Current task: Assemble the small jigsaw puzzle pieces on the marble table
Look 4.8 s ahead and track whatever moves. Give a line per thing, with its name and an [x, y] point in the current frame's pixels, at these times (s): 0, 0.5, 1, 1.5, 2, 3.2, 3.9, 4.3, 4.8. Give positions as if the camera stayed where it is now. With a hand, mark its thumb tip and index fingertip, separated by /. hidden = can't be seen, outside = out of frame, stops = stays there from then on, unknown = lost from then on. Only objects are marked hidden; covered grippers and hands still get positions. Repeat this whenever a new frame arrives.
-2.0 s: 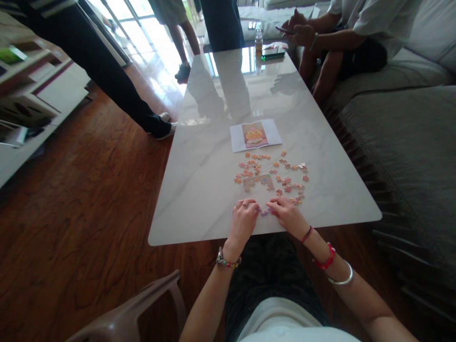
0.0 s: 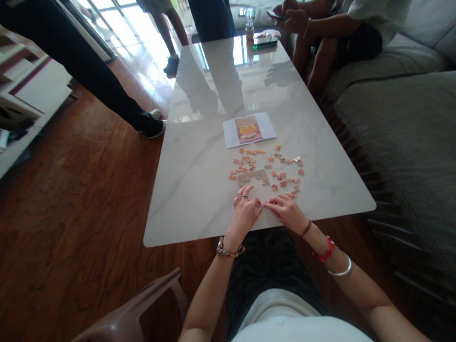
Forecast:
purple jigsaw piece: hidden [255, 203] [251, 205] [252, 205] hidden [255, 203] [253, 203] [245, 210] [234, 209]
left hand: [261, 207]/[260, 206] [259, 208]/[257, 202] [252, 209]/[252, 205] [252, 208]/[251, 204] [260, 208]/[260, 206] [257, 207]/[256, 203] [255, 208]/[254, 199] [244, 213]/[244, 211] [263, 205]/[262, 201]
right hand: [271, 209]/[263, 207] [270, 212]/[264, 208] [269, 211]/[263, 208] [267, 212]/[263, 209] [269, 214]/[262, 208] [270, 204]/[266, 196] [267, 206]/[260, 205] [271, 205]/[264, 205] [274, 203]/[267, 202]

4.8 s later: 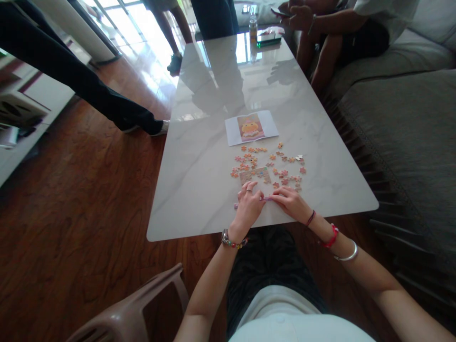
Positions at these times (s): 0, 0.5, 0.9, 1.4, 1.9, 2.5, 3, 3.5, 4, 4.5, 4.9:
left hand: [264, 202]/[263, 199] [262, 202]/[261, 199] [263, 202]/[261, 200] [263, 202]/[262, 200] [262, 203]/[262, 200] [264, 203]/[262, 200] [263, 204]/[263, 201] [253, 204]/[254, 203] [255, 208]/[259, 203] [252, 216]/[260, 203] [253, 216]/[260, 204]
right hand: [275, 201]/[268, 200] [274, 203]/[266, 200] [272, 205]/[268, 203] [273, 205]/[267, 202] [272, 207]/[267, 203] [274, 205]/[268, 201] [270, 206]/[267, 204] [269, 206]/[260, 202] stops

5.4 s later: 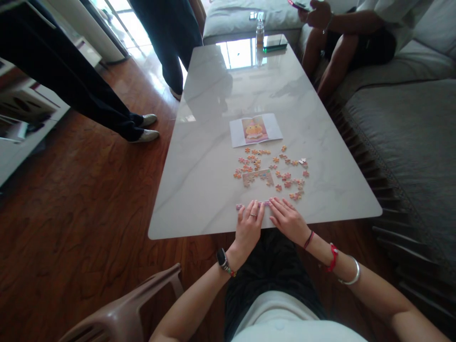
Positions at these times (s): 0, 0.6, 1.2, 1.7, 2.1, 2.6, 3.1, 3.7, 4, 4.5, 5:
purple jigsaw edge strip: [264, 203] [262, 205] [251, 205] [250, 205] [250, 205] [260, 203] [262, 201] [262, 203] [260, 204] [262, 203] [259, 205]
purple jigsaw piece: [238, 207] [238, 207] [244, 206] [245, 205] [245, 205] stops
left hand: [259, 219]/[264, 205] [253, 213]/[260, 198] [244, 209]/[245, 208] [245, 208]/[246, 209] [245, 210]/[248, 208] [250, 220]/[255, 206] [254, 220]/[256, 204] [253, 218]/[251, 204] [252, 213]/[248, 195] [267, 217]/[270, 204] [272, 219]/[277, 206]
right hand: [273, 217]/[268, 204] [274, 216]/[267, 203] [261, 214]/[252, 206] [258, 214]/[248, 206] [254, 214]/[247, 208] [275, 213]/[268, 201] [275, 212]/[270, 200] [279, 211]/[272, 199] [323, 177]/[317, 168] [285, 186]/[283, 186] [277, 196]/[274, 196]

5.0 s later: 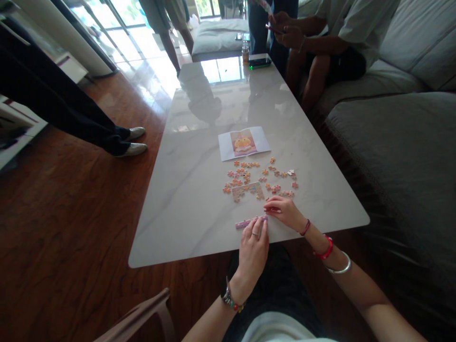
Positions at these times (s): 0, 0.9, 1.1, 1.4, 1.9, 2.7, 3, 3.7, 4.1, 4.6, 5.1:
purple jigsaw edge strip: [250, 222] [258, 218] [258, 218] [258, 218] [250, 222] [250, 222] [250, 223] [250, 222] [249, 222] [257, 219] [257, 219]
pink patterned jigsaw piece: [266, 206] [276, 207] stops
pink jigsaw edge piece: hidden [276, 189] [276, 187] [275, 192] [263, 213] stops
left hand: [263, 237]/[268, 222] [259, 217]/[257, 202] [258, 213]/[257, 200] [260, 217]/[261, 208] [266, 236]/[267, 221] [265, 232]/[267, 218] [265, 232]/[266, 219] [264, 235]/[268, 220] [265, 232]/[269, 217] [250, 183]/[256, 183] [232, 154]/[235, 151]
right hand: [268, 212]/[264, 212] [295, 185]/[292, 180] [278, 189]/[276, 185] [278, 196]/[276, 194] [267, 211]/[263, 215] [276, 208]/[270, 207] [268, 217]/[262, 215] [293, 206]/[289, 197] [295, 207]/[291, 199] [275, 165]/[270, 162] [266, 143]/[261, 142]

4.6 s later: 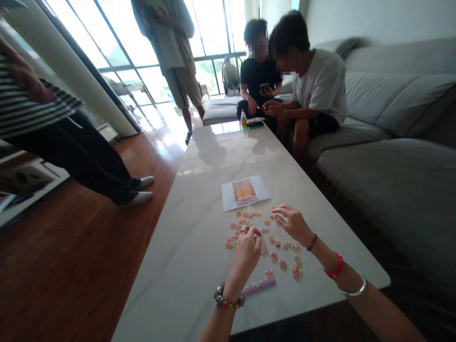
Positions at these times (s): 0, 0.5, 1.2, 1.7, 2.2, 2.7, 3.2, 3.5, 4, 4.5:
pink patterned jigsaw piece: [283, 265] [283, 265] [283, 265] [283, 265] [283, 265] [277, 256] [269, 258] [268, 263] [266, 259] [263, 262]
left hand: [254, 236]/[260, 236] [236, 206]/[239, 203] [257, 287]/[260, 279] [264, 303]/[267, 292] [265, 285]/[267, 276] [263, 288]/[265, 279] [265, 301]/[268, 287] [266, 276]/[265, 266] [261, 274]/[263, 267] [263, 279]/[266, 269]
right hand: [277, 217]/[272, 214] [266, 195]/[262, 194] [297, 260]/[290, 256] [299, 273]/[296, 268] [303, 249]/[296, 243] [276, 258]/[276, 257] [273, 258]/[269, 257] [270, 261]/[269, 264] [271, 257]/[265, 260] [268, 259]/[260, 262]

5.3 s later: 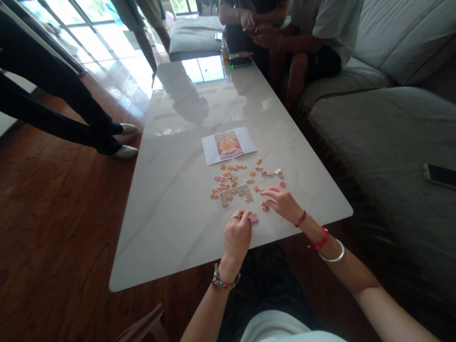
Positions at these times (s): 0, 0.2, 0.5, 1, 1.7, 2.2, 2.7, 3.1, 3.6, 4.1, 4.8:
orange patterned jigsaw piece: [280, 209] [280, 209] [279, 209] [251, 209] [250, 208] [254, 203] [253, 201] [251, 202] [251, 202] [251, 203] [247, 203]
left hand: [249, 220]/[252, 216] [253, 223]/[255, 216] [253, 218]/[255, 211] [251, 216]/[249, 211] [247, 208]/[247, 206] [244, 213]/[248, 208] [247, 212]/[251, 202] [245, 213]/[250, 203] [244, 213]/[251, 202] [246, 213]/[251, 204] [218, 159]/[222, 154]
right hand: [269, 200]/[263, 197] [280, 206]/[276, 201] [279, 213]/[278, 214] [252, 206]/[248, 205] [253, 211]/[252, 211] [256, 203]/[257, 206] [254, 201]/[255, 204] [254, 208]/[254, 207] [254, 206]/[254, 204] [254, 206]/[254, 205] [250, 141]/[250, 146]

